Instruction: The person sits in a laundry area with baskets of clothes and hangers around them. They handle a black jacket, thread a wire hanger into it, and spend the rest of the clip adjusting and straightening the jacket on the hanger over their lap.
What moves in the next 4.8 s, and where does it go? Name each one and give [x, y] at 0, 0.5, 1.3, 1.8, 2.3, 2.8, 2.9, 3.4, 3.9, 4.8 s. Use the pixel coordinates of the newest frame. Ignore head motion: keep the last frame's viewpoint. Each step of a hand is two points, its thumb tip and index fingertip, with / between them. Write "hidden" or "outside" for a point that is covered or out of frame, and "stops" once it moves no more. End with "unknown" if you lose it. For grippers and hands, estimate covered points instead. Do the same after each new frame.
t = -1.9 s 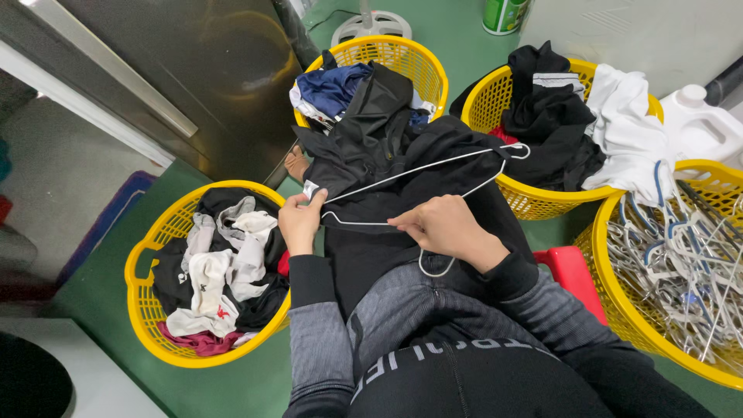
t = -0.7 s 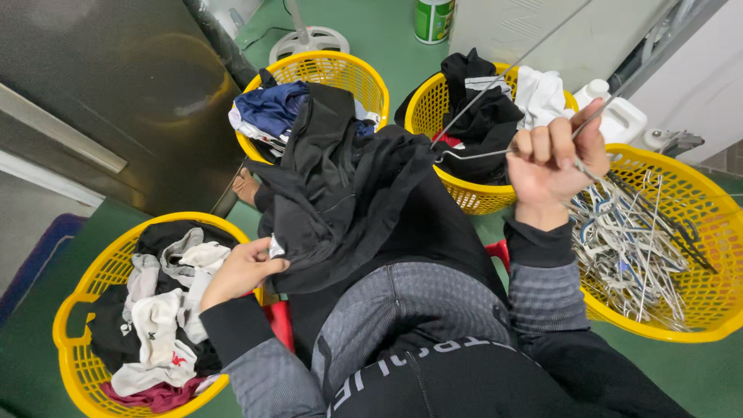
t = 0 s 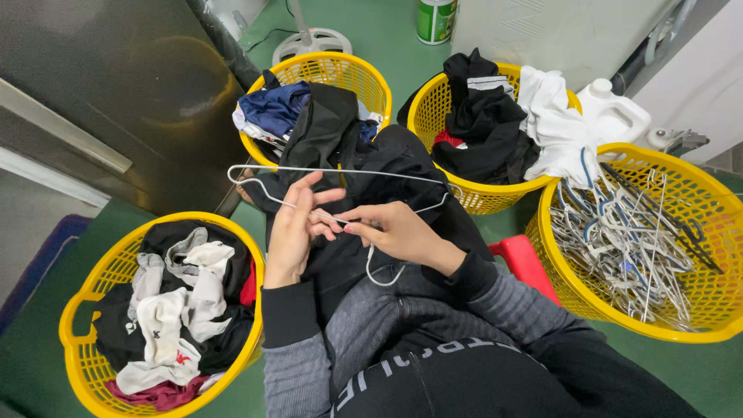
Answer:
white wire hanger: [346, 200] [326, 203] [296, 213] [442, 103] hidden hidden hidden hidden hidden hidden
black garment: [339, 180] [339, 180] [339, 180] [339, 180] [339, 180] [339, 180] [339, 180] [339, 180] [350, 194] [356, 221]
left hand: [301, 188]/[321, 176] [280, 195]/[292, 184] [224, 198]/[238, 185] [277, 188]/[294, 179] [272, 186]/[286, 181] [277, 187]/[290, 181] [281, 187]/[292, 182] [307, 193]/[314, 187] [325, 222]/[291, 193] [254, 262]/[225, 256]
right hand: [350, 228]/[336, 217] [410, 205]/[405, 169] [397, 241]/[375, 179] [466, 150]/[461, 137] [616, 194]/[666, 226] [616, 173]/[665, 202] [607, 162]/[660, 182] [416, 160]/[432, 135] [412, 171]/[416, 161] [485, 225]/[455, 197]

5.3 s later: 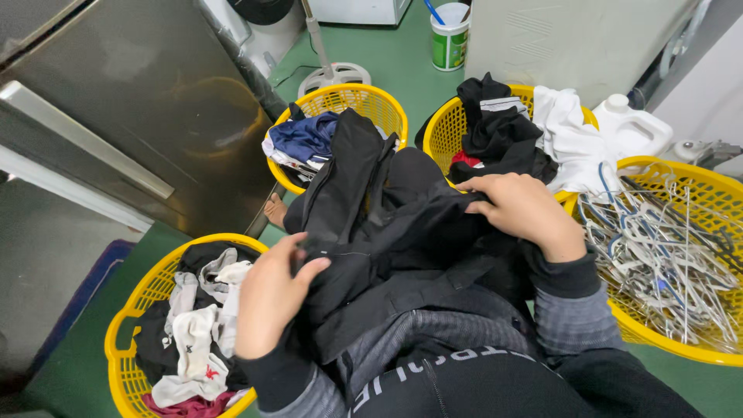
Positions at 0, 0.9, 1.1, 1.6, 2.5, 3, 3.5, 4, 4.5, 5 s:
black garment: [383, 238] [377, 231] [383, 227] [362, 226] [379, 205] [377, 206] [378, 216] [372, 220] [382, 215] [386, 219]
left hand: [323, 263]/[300, 237] [374, 230]/[369, 214] [401, 253]/[396, 230] [319, 203]/[337, 196] [387, 224]/[362, 217] [397, 231]/[373, 221] [326, 216]/[324, 213] [360, 215]/[354, 217] [395, 230]/[381, 219] [369, 213]/[362, 220]
right hand: [468, 211]/[458, 187] [467, 195]/[447, 170] [494, 196]/[473, 180] [397, 245]/[399, 213] [442, 182]/[441, 192] [432, 187]/[428, 198] [462, 167]/[473, 172] [393, 226]/[401, 206] [427, 183]/[428, 192] [426, 181]/[439, 169]

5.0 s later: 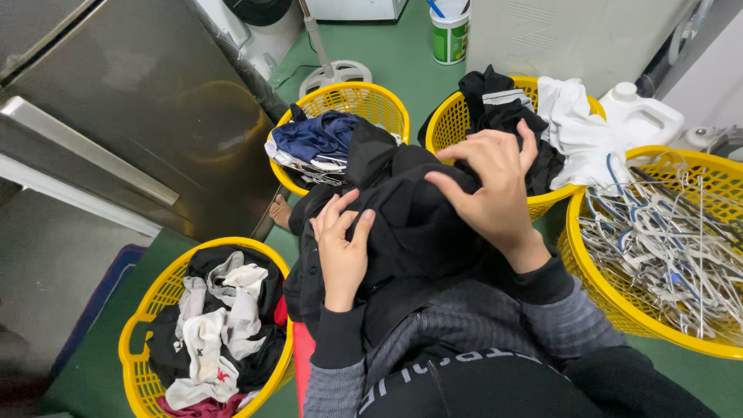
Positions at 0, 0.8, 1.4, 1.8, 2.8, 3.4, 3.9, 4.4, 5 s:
black garment: [389, 221] [374, 226] [367, 230] [367, 229] [380, 224] [385, 228] [388, 222] [368, 239] [369, 235]
left hand: [372, 215]/[365, 222] [310, 213]/[309, 209] [330, 210]/[327, 213] [331, 210]/[327, 216] [345, 219]/[341, 221] [354, 227]/[351, 222] [380, 239]/[363, 230] [496, 299]/[490, 271] [533, 303]/[517, 270]
right hand: [428, 182]/[441, 169] [437, 223]/[450, 212] [412, 245]/[415, 237] [408, 244]/[412, 234] [446, 214]/[462, 207] [439, 226]/[449, 220] [442, 221]/[450, 217] [437, 228]/[443, 222] [431, 225]/[440, 222]

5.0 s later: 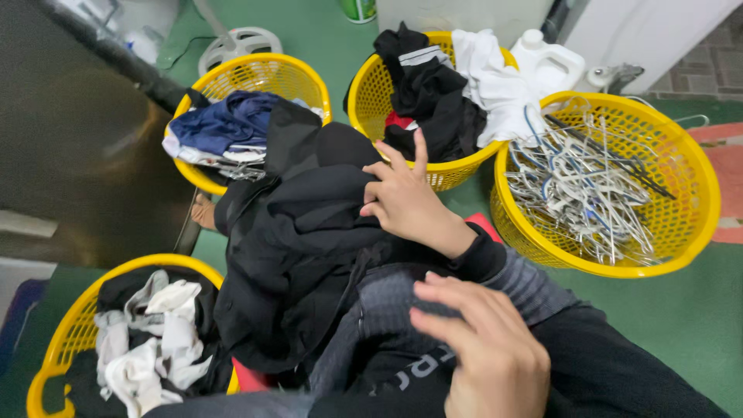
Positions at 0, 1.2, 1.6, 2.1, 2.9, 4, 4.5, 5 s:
black garment: [302, 232] [320, 219] [320, 215] [320, 218] [317, 212] [320, 219] [313, 228] [311, 227]
left hand: [468, 282]/[448, 251] [344, 234]/[350, 225] [354, 224]/[342, 218] [349, 223]/[343, 225] [348, 222]/[337, 221] [309, 220]/[300, 221] [265, 217]/[259, 218] [277, 215]/[271, 214]
right hand: [365, 209]/[374, 204] [377, 230]/[379, 224] [376, 232]/[377, 225] [372, 236]/[369, 225] [378, 238]/[372, 237] [371, 248]/[370, 228] [379, 233]/[379, 228] [373, 232]/[374, 229]

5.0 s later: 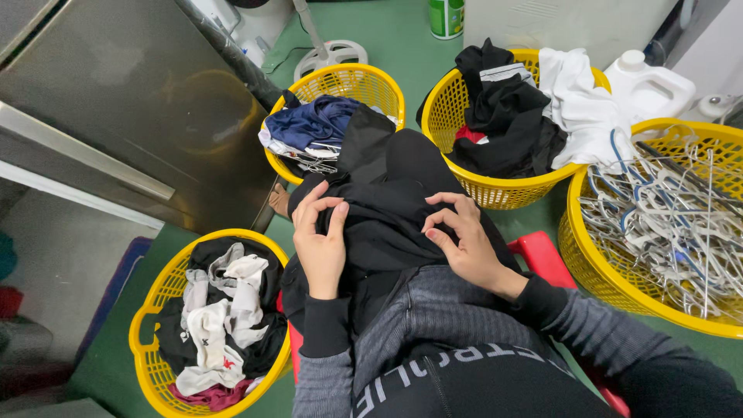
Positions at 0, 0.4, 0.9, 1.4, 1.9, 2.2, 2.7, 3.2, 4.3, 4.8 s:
left hand: [344, 205]/[339, 203] [347, 206]/[342, 202] [369, 225]/[368, 220] [392, 233]/[382, 224] [384, 234]/[372, 237] [399, 231]/[372, 227] [392, 244]/[385, 242] [407, 260]/[401, 254] [404, 252]/[396, 247] [408, 249]/[400, 243]
right hand: [428, 235]/[429, 231] [427, 235]/[428, 231] [425, 236]/[424, 231] [425, 239]/[416, 222] [431, 232]/[425, 225] [435, 231]/[430, 228] [447, 218]/[442, 218] [446, 229]/[447, 214] [429, 241]/[437, 231] [430, 240]/[438, 230]

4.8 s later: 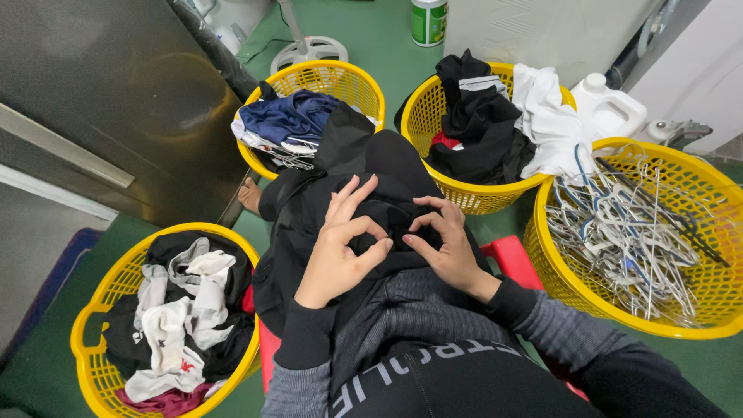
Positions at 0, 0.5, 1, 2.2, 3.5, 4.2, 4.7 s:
left hand: [387, 249]/[379, 244] [386, 240]/[381, 237] [355, 244]/[351, 242] [364, 234]/[365, 212] [386, 228]/[368, 195] [346, 242]/[367, 203] [359, 247]/[377, 194]
right hand: [407, 241]/[415, 232] [408, 241]/[414, 232] [408, 243]/[413, 235] [406, 254]/[411, 245] [408, 241]/[399, 224] [413, 231]/[407, 216] [384, 238]/[387, 224]

